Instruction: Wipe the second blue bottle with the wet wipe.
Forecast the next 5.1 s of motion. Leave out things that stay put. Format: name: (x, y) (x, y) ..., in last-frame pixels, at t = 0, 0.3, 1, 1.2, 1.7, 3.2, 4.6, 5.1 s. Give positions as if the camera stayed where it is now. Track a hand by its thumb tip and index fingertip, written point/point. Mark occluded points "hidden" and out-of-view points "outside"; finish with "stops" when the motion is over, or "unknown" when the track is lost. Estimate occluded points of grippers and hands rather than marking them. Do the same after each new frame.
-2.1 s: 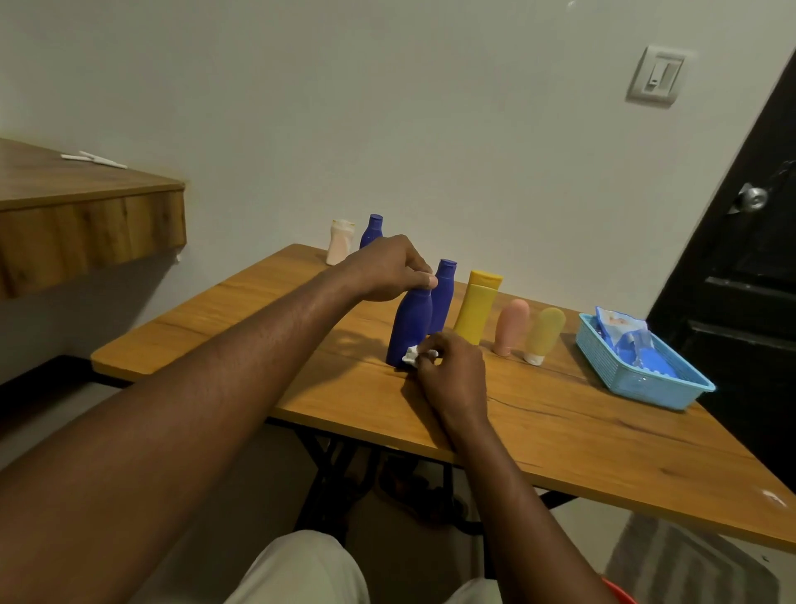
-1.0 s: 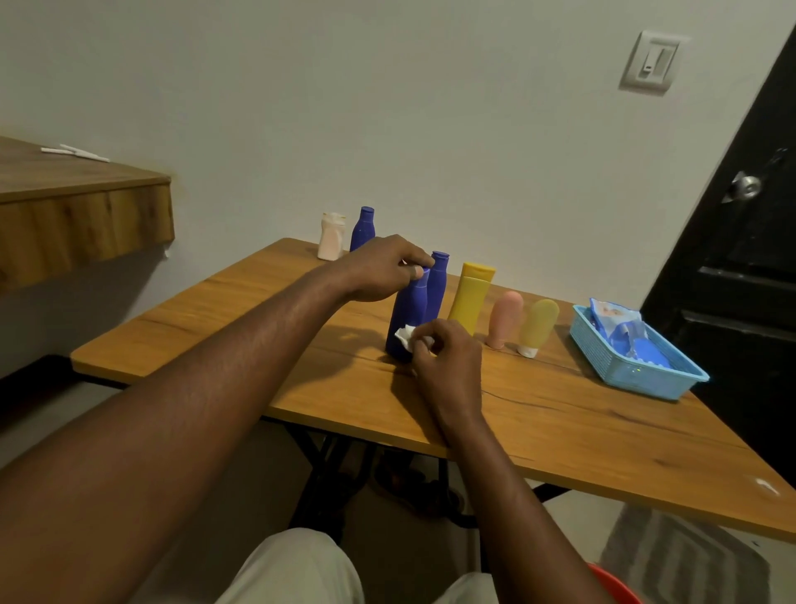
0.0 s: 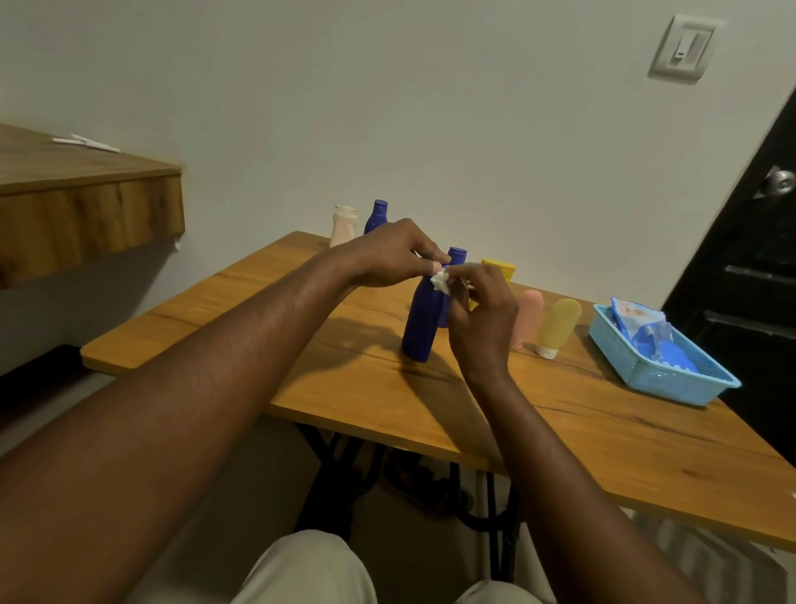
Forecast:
blue plastic bottle: (424, 316) (424, 317) (424, 315) (424, 314) (425, 314) (428, 316) (400, 304) (407, 306)
white wet wipe: (442, 280) (446, 305) (437, 303) (440, 302) (425, 347) (440, 334) (413, 319) (430, 333)
left hand: (437, 267)/(449, 262) (436, 265)/(446, 256) (438, 264)/(445, 259) (440, 266)/(445, 258) (441, 264)/(444, 262) (443, 271)/(450, 260) (389, 271)/(382, 252) (385, 279)/(380, 260)
right hand: (448, 288)/(451, 274) (450, 310)/(448, 300) (441, 308)/(444, 285) (439, 299)/(449, 286) (419, 344)/(431, 345) (438, 331)/(438, 327) (419, 328)/(415, 312) (438, 336)/(436, 324)

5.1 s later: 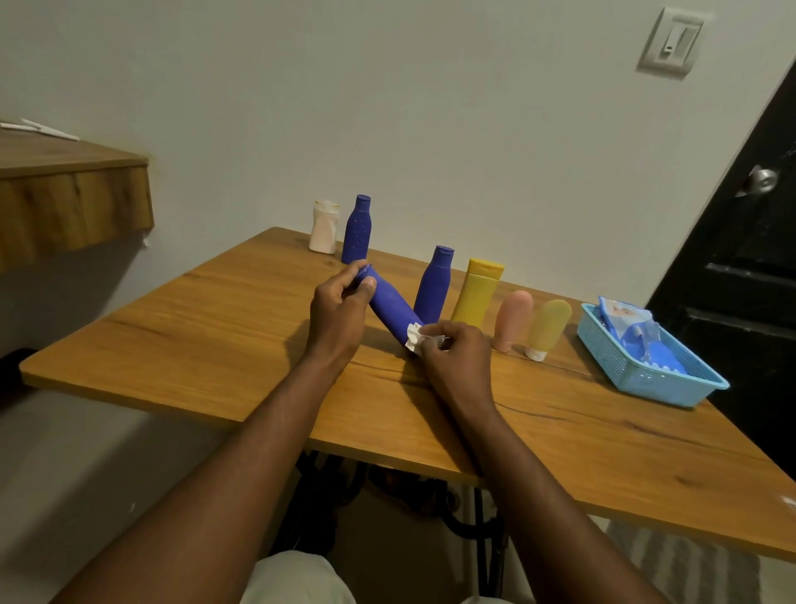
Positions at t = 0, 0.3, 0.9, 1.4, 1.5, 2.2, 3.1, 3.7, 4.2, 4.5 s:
blue plastic bottle: (392, 309) (391, 309) (392, 314) (383, 312) (383, 310) (381, 311) (384, 328) (385, 320) (390, 323) (386, 317)
white wet wipe: (415, 338) (423, 328) (425, 329) (380, 306) (399, 324) (399, 313) (388, 287) (390, 303) (420, 336) (393, 355)
left hand: (368, 281)/(362, 260) (366, 277)/(358, 257) (365, 277)/(363, 265) (362, 276)/(362, 263) (362, 277)/(363, 264) (357, 278)/(359, 264) (366, 281)/(373, 268) stops
right hand: (424, 340)/(422, 327) (430, 327)/(427, 317) (432, 331)/(422, 321) (390, 315)/(383, 300) (403, 323)/(395, 312) (400, 311)/(394, 301) (380, 288)/(372, 273) (396, 313)/(385, 303) (428, 346)/(417, 331) (366, 364)/(361, 357)

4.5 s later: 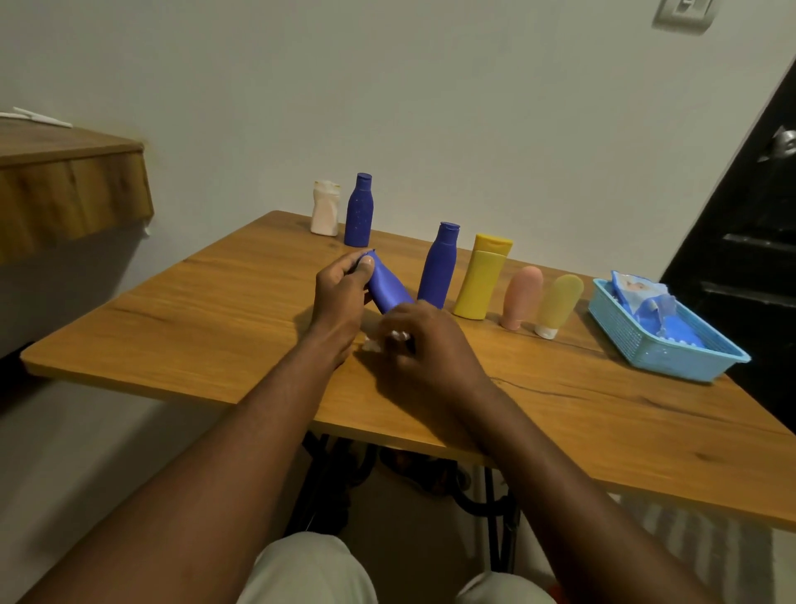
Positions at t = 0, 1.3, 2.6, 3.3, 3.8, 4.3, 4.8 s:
blue plastic bottle: (392, 298) (382, 296) (397, 306) (395, 304) (403, 306) stops
white wet wipe: (399, 335) (403, 338) (440, 301) (424, 287) (430, 268) (407, 252) (409, 258)
left hand: (365, 261)/(372, 251) (395, 271)/(390, 272) (414, 282)/(412, 279) (413, 282)/(415, 277) (417, 287)/(421, 278) (416, 292)/(417, 278) (415, 292)/(414, 273)
right hand: (372, 345)/(366, 338) (402, 333)/(401, 330) (445, 308)/(436, 290) (430, 305)/(420, 286) (434, 286)/(425, 269) (415, 289)/(406, 260) (410, 292)/(404, 269)

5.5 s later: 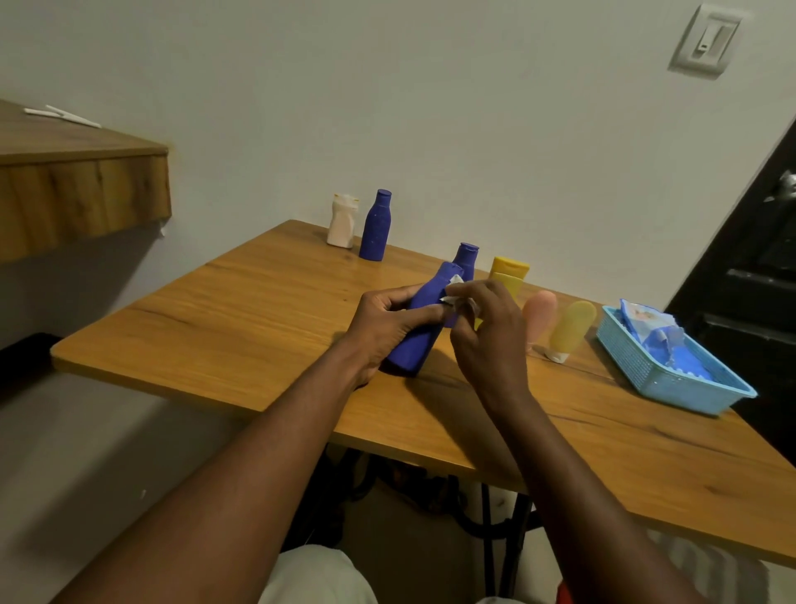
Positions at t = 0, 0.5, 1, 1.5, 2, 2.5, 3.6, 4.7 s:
left hand: (444, 310)/(439, 290) (446, 309)/(440, 288) (449, 308)/(447, 294) (441, 300)/(447, 296) (445, 304)/(449, 299) (446, 305)/(448, 296) (432, 278)/(443, 289) (443, 293)/(445, 288)
right hand: (455, 308)/(451, 291) (457, 303)/(452, 286) (470, 289)/(474, 270) (455, 299)/(452, 277) (464, 295)/(458, 281) (464, 299)/(453, 290) (447, 287)/(445, 270) (444, 296)/(440, 284)

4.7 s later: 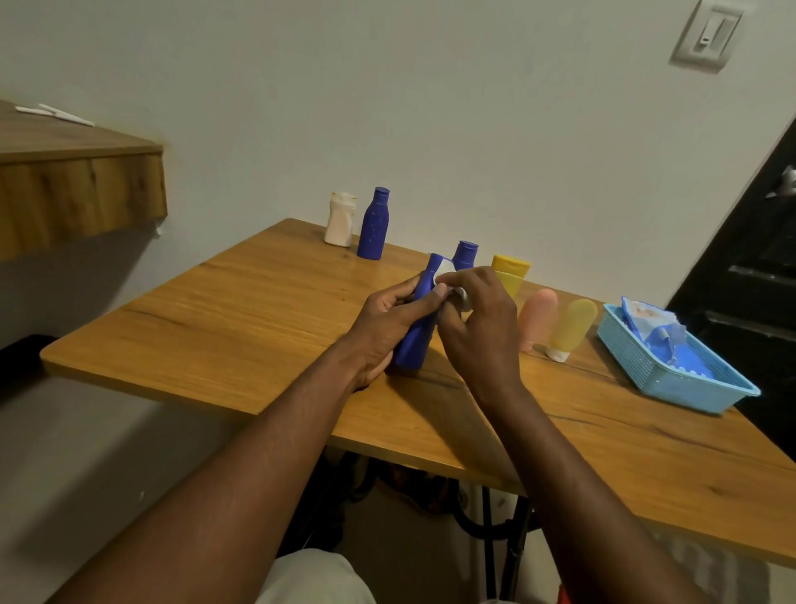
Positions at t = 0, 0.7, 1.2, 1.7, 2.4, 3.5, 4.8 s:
white wet wipe: (446, 274) (453, 281) (449, 277) (450, 254) (431, 265) (429, 266) (466, 264)
left hand: (442, 292)/(444, 287) (450, 309)/(433, 269) (449, 310)/(431, 265) (450, 316)/(434, 270) (441, 314)/(433, 287) (443, 313)/(435, 285) (445, 309)/(431, 284)
right hand: (443, 295)/(439, 283) (456, 298)/(451, 280) (449, 295)/(446, 273) (457, 283)/(451, 252) (442, 288)/(432, 255) (444, 296)/(430, 247) (473, 269)/(473, 245)

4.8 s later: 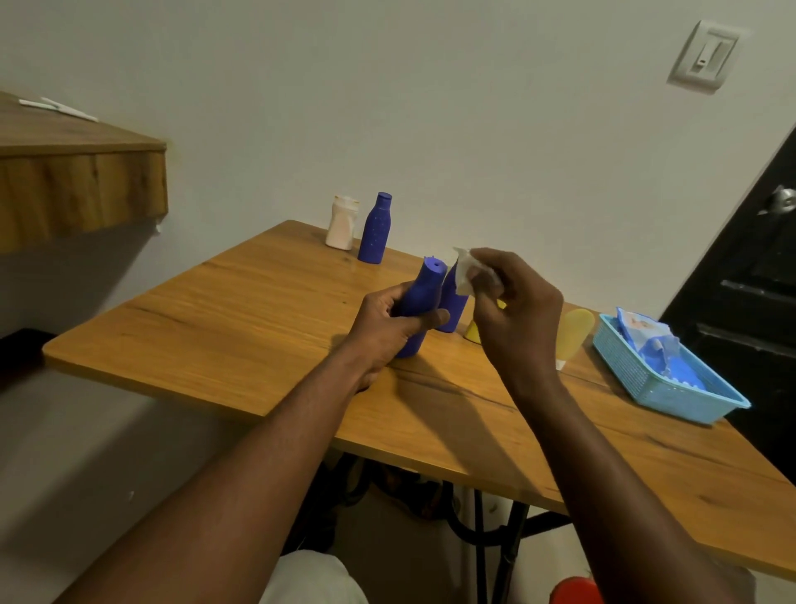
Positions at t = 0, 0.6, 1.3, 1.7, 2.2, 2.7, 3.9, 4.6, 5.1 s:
blue plastic bottle: (419, 308) (420, 309) (420, 307) (421, 307) (417, 309) (413, 307) (403, 300) (423, 312) (424, 309)
white wet wipe: (469, 271) (430, 255) (462, 263) (444, 303) (434, 288) (424, 323) (412, 345) (412, 346) (410, 356)
left hand: (447, 315)/(432, 289) (448, 315)/(436, 288) (445, 316)/(434, 291) (442, 299)/(443, 291) (423, 281)/(428, 279) (417, 279)/(426, 283) (396, 269)/(405, 279) (430, 288)/(432, 293) (437, 301)/(439, 291)
right hand: (476, 277)/(477, 253) (452, 288)/(438, 260) (475, 267)/(467, 250) (443, 297)/(442, 289) (433, 297)/(442, 277) (421, 325)/(423, 322) (425, 357)/(423, 346) (408, 361)/(406, 351) (406, 366)/(408, 356)

